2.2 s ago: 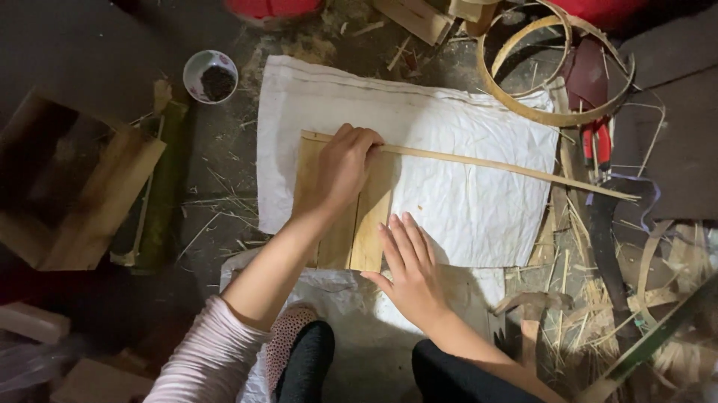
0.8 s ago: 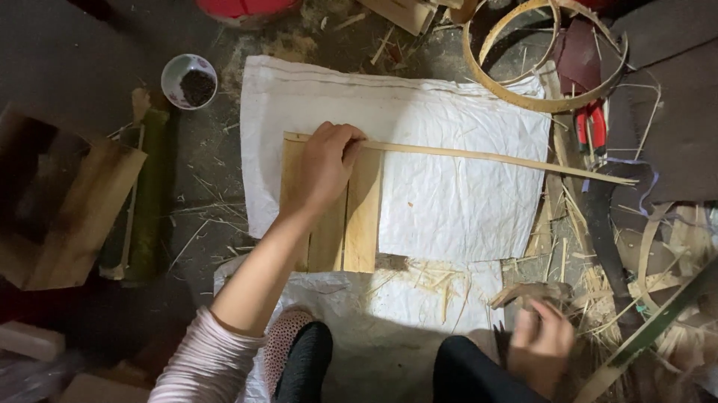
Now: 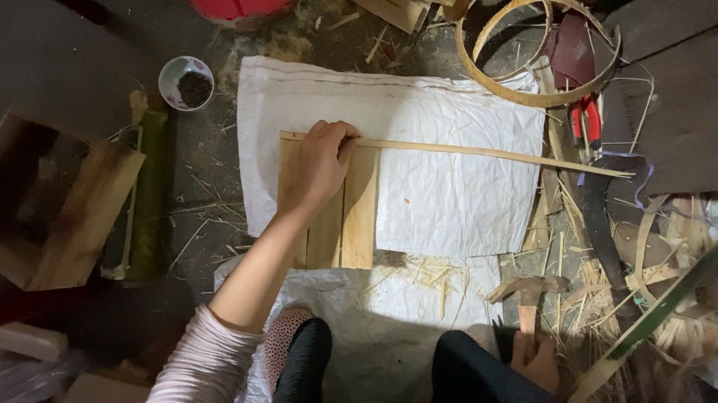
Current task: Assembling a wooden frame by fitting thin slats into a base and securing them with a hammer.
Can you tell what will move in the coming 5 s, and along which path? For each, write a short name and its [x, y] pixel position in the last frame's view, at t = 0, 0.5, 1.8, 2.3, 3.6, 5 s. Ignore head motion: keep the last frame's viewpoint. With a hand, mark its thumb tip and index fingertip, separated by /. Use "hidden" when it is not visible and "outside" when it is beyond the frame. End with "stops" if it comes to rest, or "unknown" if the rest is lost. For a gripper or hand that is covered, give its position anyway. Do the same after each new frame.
claw hammer with wooden handle: [528, 307] [573, 300] [370, 154] [371, 158] [375, 155] [472, 190]
left hand: [354, 140]/[358, 138] [355, 142]/[355, 140] [348, 144]/[349, 142] [346, 145]/[349, 144] [349, 146]/[350, 144] [352, 159]/[345, 141]
right hand: [519, 333]/[532, 340] [548, 326]/[533, 344] [393, 188]/[411, 206] [389, 193]/[407, 210] [386, 190]/[404, 208] [466, 233]/[469, 246]

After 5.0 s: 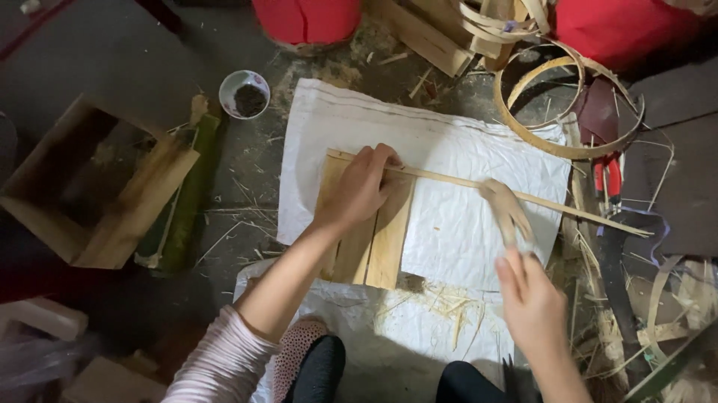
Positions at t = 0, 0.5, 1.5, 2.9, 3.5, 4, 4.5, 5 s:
wooden slat panel with long bamboo strip: [362, 221] [362, 221] [362, 237] [360, 237] [350, 262] [354, 265] [358, 263] [400, 248]
claw hammer with wooden handle: [508, 226] [549, 360] [569, 382] hidden hidden hidden hidden hidden
left hand: [399, 183]/[395, 166] [317, 195]/[305, 177] [360, 262]/[344, 220] [313, 248]/[328, 228] [290, 282]/[329, 255] [325, 306]/[342, 280] [342, 288]/[354, 266] [377, 265]/[383, 236]
right hand: [499, 266]/[499, 279] [580, 342]/[518, 344] [498, 243]/[504, 242] [584, 275]/[604, 297] [589, 274]/[607, 287] [581, 268]/[595, 275] [599, 262]/[612, 268] [645, 235]/[678, 237]

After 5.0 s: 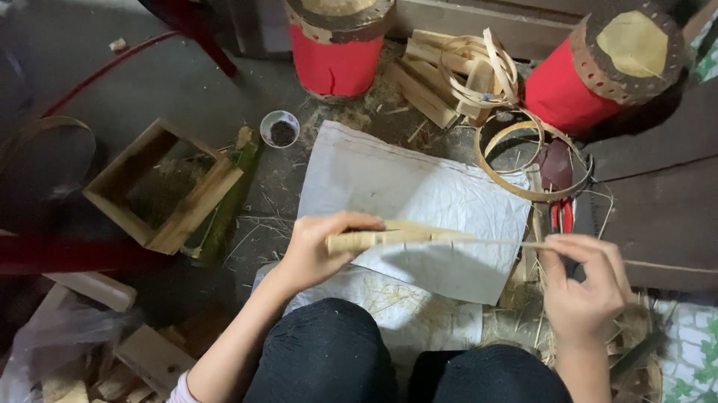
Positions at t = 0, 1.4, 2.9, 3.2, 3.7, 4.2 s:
wooden slat panel with long bamboo strip: [387, 235] [375, 228] [370, 235] stops
left hand: [373, 245]/[378, 226] [398, 255]/[387, 212] [290, 260]/[293, 259] [271, 263]/[275, 260] [235, 340]/[238, 342] [191, 356]/[183, 345]
right hand: [540, 242]/[555, 243] [394, 241]/[395, 213] [468, 300]/[470, 288] [469, 301]/[472, 289] [499, 260]/[498, 253] [479, 234]/[478, 244]

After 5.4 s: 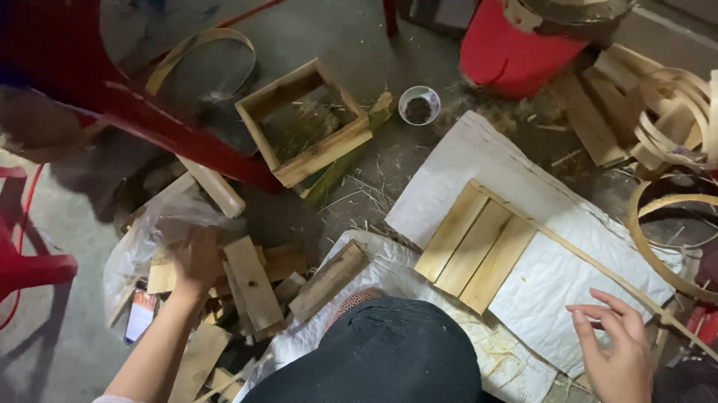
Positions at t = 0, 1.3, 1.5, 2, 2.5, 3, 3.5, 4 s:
wooden plank with dark knot: [252, 283] [284, 245] [297, 232] stops
weathered pale wooden slat: hidden hidden hidden hidden hidden [271, 259] [474, 288] [542, 310]
left hand: [210, 243]/[217, 232] [288, 242]/[260, 230] [273, 262]/[241, 241] [286, 276]/[288, 268] [294, 279]/[294, 273] [253, 244]/[259, 241] [458, 249]/[449, 246] [478, 306]/[466, 306]
right hand: [575, 315]/[569, 312] [569, 320]/[564, 312] [572, 326]/[565, 318] [568, 327]/[558, 320] [569, 327]/[560, 317] [568, 327]/[557, 320] [478, 344]/[488, 297] [530, 341]/[516, 331]

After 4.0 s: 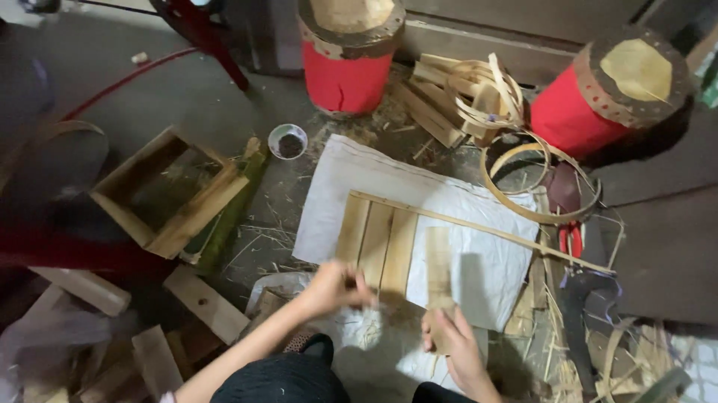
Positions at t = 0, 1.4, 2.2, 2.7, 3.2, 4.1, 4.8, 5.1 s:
weathered pale wooden slat: [440, 282] [421, 264] stops
left hand: [378, 300]/[368, 303] [399, 339]/[426, 276] [419, 308]/[438, 280] [420, 310]/[435, 283] [415, 306]/[435, 275] [415, 305]/[434, 274] [441, 276]/[433, 222] [441, 274]/[433, 221]
right hand: [439, 313]/[427, 310] [419, 289]/[437, 256] [458, 223]/[453, 216] [447, 219]/[442, 213] [442, 216]/[438, 212] [442, 216]/[437, 215] [442, 218]/[440, 215] [447, 223]/[441, 218]

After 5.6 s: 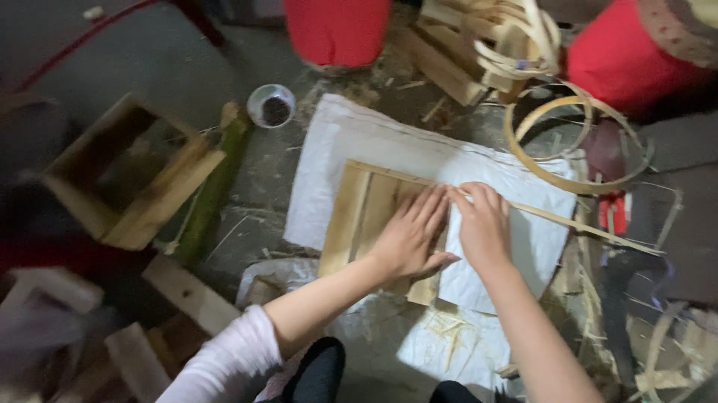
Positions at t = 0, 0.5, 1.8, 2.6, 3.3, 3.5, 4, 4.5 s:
left hand: [456, 261]/[446, 199] [351, 209]/[349, 212] [267, 102]/[268, 105] [417, 236]/[414, 249] [441, 252]/[444, 213] [442, 249]/[443, 213] [436, 251]/[442, 213] [433, 257]/[440, 212]
right hand: [462, 206]/[449, 193] [464, 209]/[450, 196] [470, 209]/[449, 198] [411, 250]/[413, 242] [463, 182]/[465, 184] [458, 185]/[458, 186] [456, 187]/[459, 189] [468, 192]/[468, 197]

